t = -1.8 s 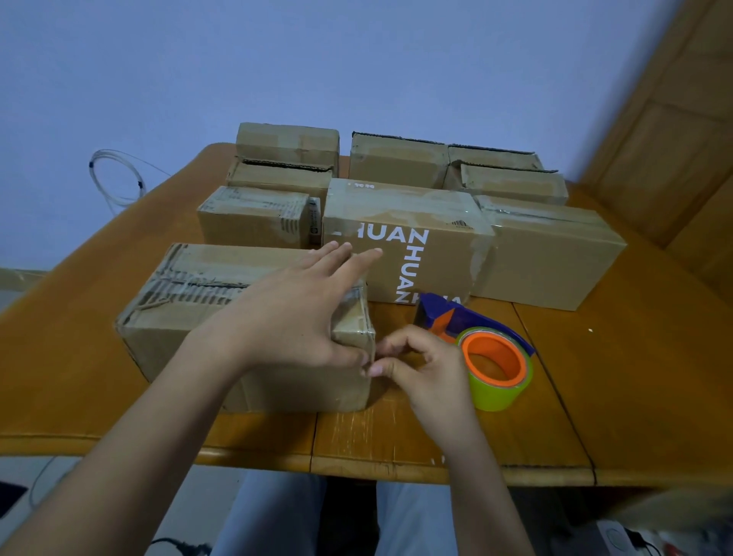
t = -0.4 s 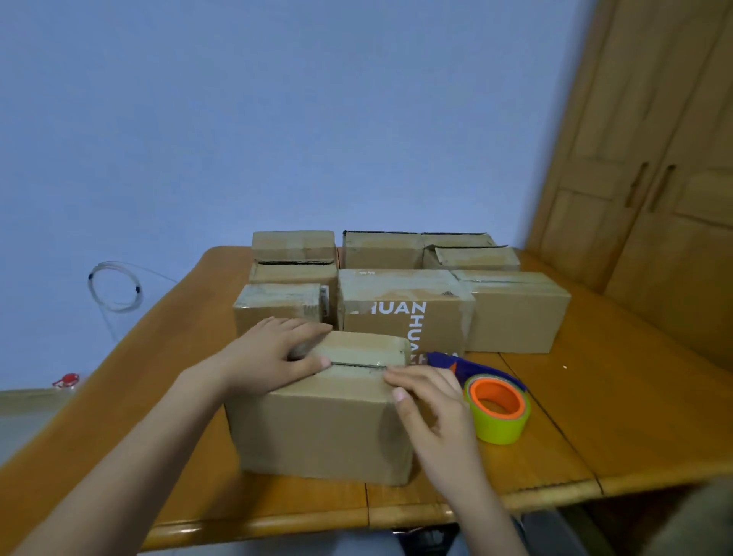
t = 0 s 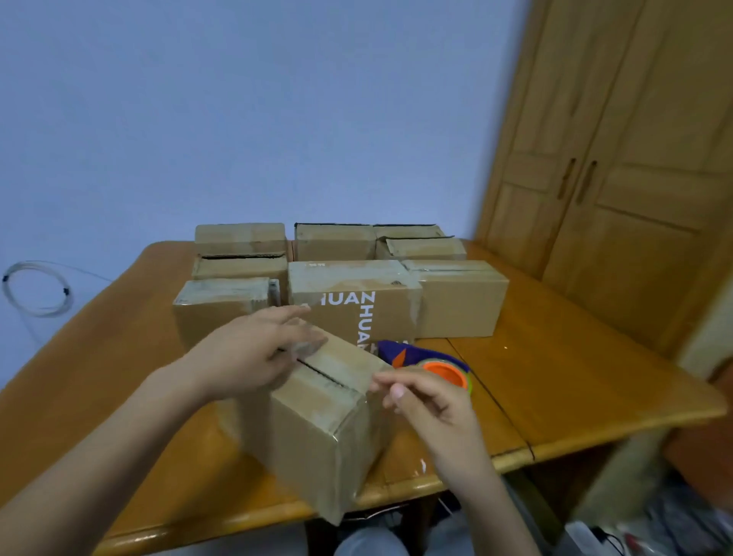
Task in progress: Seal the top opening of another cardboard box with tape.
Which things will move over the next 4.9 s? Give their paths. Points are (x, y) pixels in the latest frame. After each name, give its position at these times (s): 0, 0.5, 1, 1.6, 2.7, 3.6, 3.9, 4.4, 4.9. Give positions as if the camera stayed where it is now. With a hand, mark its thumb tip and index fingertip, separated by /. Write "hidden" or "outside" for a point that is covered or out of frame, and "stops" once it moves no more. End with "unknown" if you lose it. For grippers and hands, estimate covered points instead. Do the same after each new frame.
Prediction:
cardboard box with white shipping label: (307, 415) (321, 405) (349, 398) (342, 400) (354, 412) (370, 408) stops
blue and orange tape dispenser with tape roll: (433, 369) (433, 369) (433, 369) (433, 369) (452, 339) (437, 264) stops
left hand: (300, 343)/(332, 325) (353, 439)/(353, 389) (336, 427)/(358, 386) (320, 418)/(348, 385) (369, 364)/(370, 326) (393, 236)/(406, 277) (395, 265)/(404, 282) (386, 252)/(398, 276) (384, 252)/(390, 269)
right hand: (388, 383)/(368, 373) (382, 395)/(367, 374) (393, 413)/(377, 387) (387, 413)/(371, 383) (468, 332)/(444, 308) (469, 252)/(432, 227) (470, 253)/(431, 229) (470, 248)/(431, 228) (465, 252)/(433, 226)

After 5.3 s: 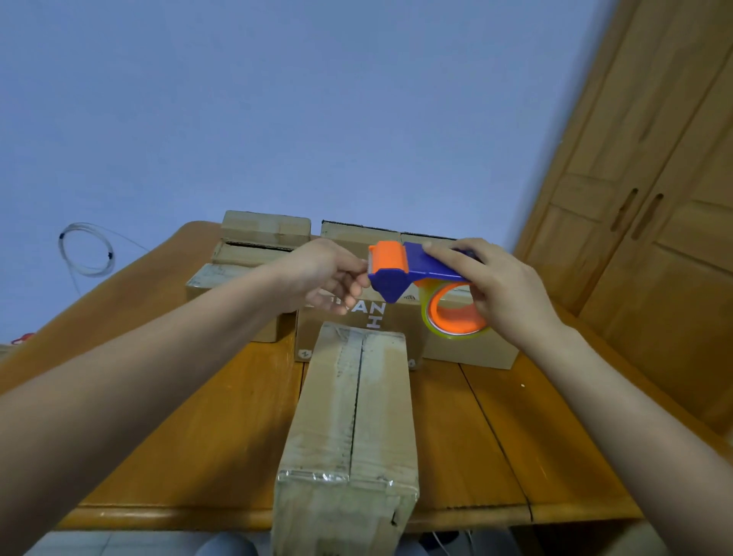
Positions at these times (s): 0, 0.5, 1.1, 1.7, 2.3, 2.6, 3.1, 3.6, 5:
cardboard box with white shipping label: (349, 436) (349, 436) (349, 436) (349, 436) (349, 436) (349, 436) (349, 436) (349, 436) (293, 422)
blue and orange tape dispenser with tape roll: (433, 284) (464, 314) (480, 327) (476, 333) (467, 355) (451, 375) (448, 383) (442, 388) (417, 401)
left hand: (364, 262)/(369, 280) (323, 287)/(318, 308) (315, 290)/(307, 312) (319, 301)/(303, 321) (315, 314)/(302, 337) (316, 322)/(311, 349) (313, 309)/(304, 331) (320, 318)/(317, 348) (342, 301)/(325, 313)
right hand: (458, 285)/(431, 241) (489, 311)/(456, 272) (509, 325)/(472, 287) (498, 336)/(469, 293) (496, 363)/(464, 317) (479, 382)/(454, 337) (477, 400)/(456, 345) (466, 400)/(450, 356) (424, 434)/(433, 370)

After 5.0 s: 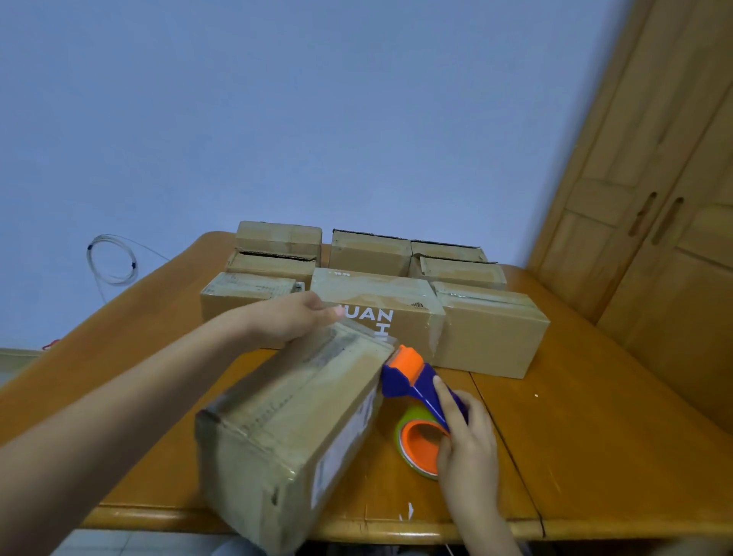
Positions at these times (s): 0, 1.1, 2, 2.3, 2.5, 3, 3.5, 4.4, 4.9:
cardboard box with white shipping label: (298, 426) (262, 419) (257, 425) (259, 423) (263, 413) (270, 415) (271, 405) (270, 410) (270, 413)
blue and orange tape dispenser with tape roll: (424, 408) (382, 428) (407, 469) (405, 467) (405, 466) (397, 471) (400, 449) (416, 420) (449, 461)
left hand: (347, 308)/(331, 319) (366, 360)/(342, 282) (367, 359)/(336, 286) (357, 320)/(324, 287) (331, 315)/(311, 293) (371, 345)/(343, 339) (369, 370)/(347, 334) stops
right hand: (432, 443)/(440, 377) (393, 468)/(385, 389) (422, 463)/(399, 390) (417, 456)/(395, 385) (421, 459)/(396, 385) (403, 463)/(391, 391) (404, 425)/(374, 381) (411, 373)/(367, 379) (448, 425)/(389, 418)

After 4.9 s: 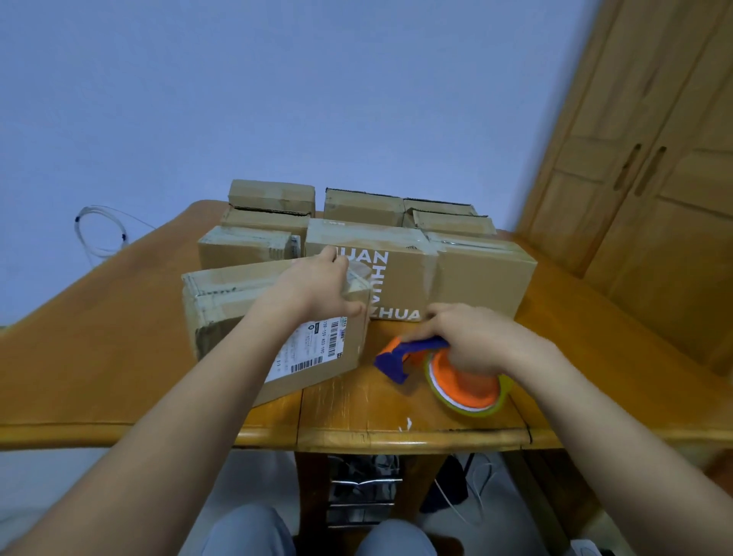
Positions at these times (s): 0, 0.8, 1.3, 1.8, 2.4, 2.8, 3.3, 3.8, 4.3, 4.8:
cardboard box with white shipping label: (275, 330) (253, 324) (247, 318) stops
blue and orange tape dispenser with tape roll: (444, 369) (458, 355) stops
left hand: (367, 303)/(343, 268) (335, 339)/(340, 275) (328, 280)/(333, 280) (321, 326)/(334, 277) (320, 335)/(335, 277) (329, 286)/(334, 278) (323, 277)/(330, 276) (329, 278)/(332, 275) (322, 273)/(330, 275) (323, 271)/(332, 276)
right hand: (443, 341)/(387, 340) (466, 343)/(462, 314) (334, 325)/(326, 312) (325, 324)/(320, 322) (354, 318)/(332, 318) (371, 272)/(363, 260) (354, 312)/(334, 287) (349, 331)/(336, 295) (341, 272)/(341, 260) (344, 278)/(339, 282)

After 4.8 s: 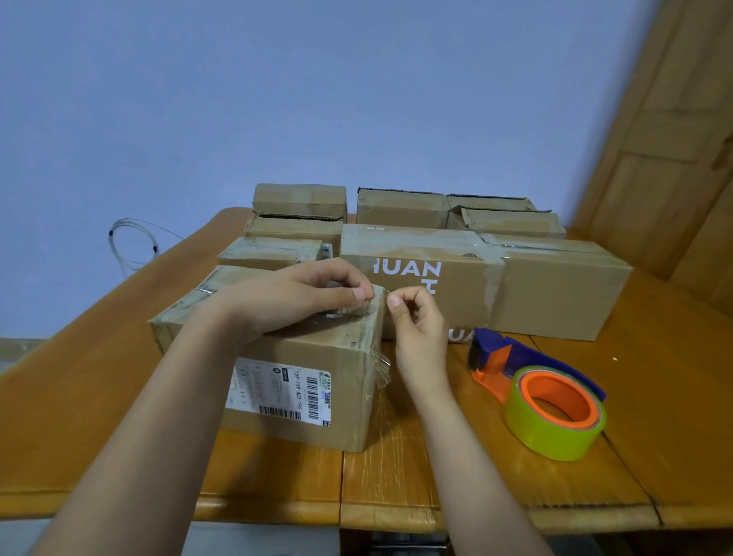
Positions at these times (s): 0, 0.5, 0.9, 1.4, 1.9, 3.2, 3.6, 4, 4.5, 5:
right hand: (389, 297)/(384, 303) (391, 309)/(378, 301) (408, 328)/(391, 304) (406, 350)/(385, 318) (374, 366)/(373, 371) (375, 363)/(371, 327) (368, 377)/(373, 396) (376, 383)/(377, 394) (409, 391)/(408, 402) (372, 367)/(382, 327)

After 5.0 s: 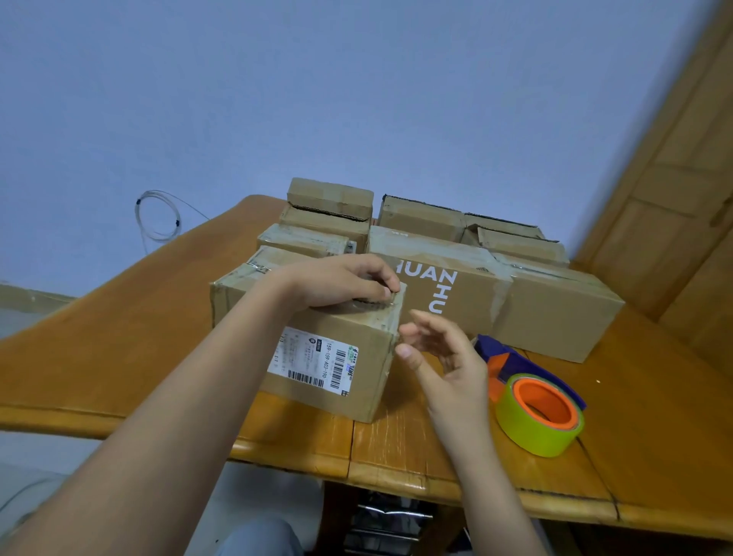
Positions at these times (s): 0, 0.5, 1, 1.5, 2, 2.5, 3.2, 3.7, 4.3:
cardboard box with white shipping label: (309, 335) (310, 335) (308, 335) (308, 334) (307, 331) (306, 331) (308, 328) (308, 327) (328, 338)
left hand: (389, 296)/(398, 292) (387, 296)/(396, 290) (397, 301)/(401, 292) (395, 299)/(400, 291) (385, 291)/(393, 289) (373, 278)/(387, 284) (388, 281)/(380, 281) (358, 246)/(366, 255) (338, 268)/(329, 263)
right hand: (396, 348)/(411, 315) (403, 335)/(404, 311) (382, 322)/(420, 272) (384, 346)/(407, 272) (408, 301)/(408, 265) (403, 291)/(377, 291) (428, 263)/(379, 279) (390, 298)/(370, 287) (408, 298)/(397, 291)

